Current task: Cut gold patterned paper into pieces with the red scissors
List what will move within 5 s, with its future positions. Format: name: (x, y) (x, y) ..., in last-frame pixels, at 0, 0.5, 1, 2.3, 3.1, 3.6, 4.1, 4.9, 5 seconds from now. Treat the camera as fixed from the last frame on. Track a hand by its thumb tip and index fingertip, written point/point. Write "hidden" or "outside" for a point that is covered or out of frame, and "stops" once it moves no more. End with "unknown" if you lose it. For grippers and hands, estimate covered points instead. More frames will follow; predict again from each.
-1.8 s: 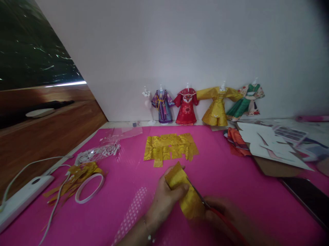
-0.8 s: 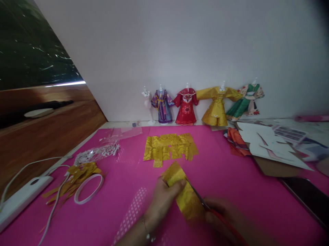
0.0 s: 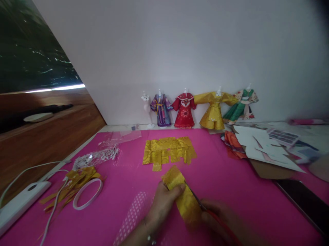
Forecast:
left hand: (186, 185)/(185, 182) (184, 182)/(183, 178) (183, 182)/(181, 181) (183, 187)/(182, 185) (180, 177)/(181, 181) (181, 181)/(181, 183) (182, 187)/(182, 189) stops
right hand: (199, 213)/(196, 225) (197, 208)/(196, 221) (195, 210)/(195, 222) (193, 215)/(195, 229) (194, 217)/(193, 227) (194, 214)/(191, 226) (194, 214)/(190, 225) (195, 221)/(190, 228) (194, 219)/(190, 226)

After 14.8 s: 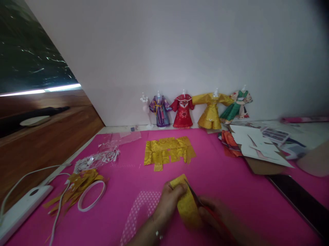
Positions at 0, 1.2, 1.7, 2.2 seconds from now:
right hand: (196, 210)/(189, 215) (197, 209)/(190, 216) (197, 208)/(189, 215) (197, 209)/(194, 219)

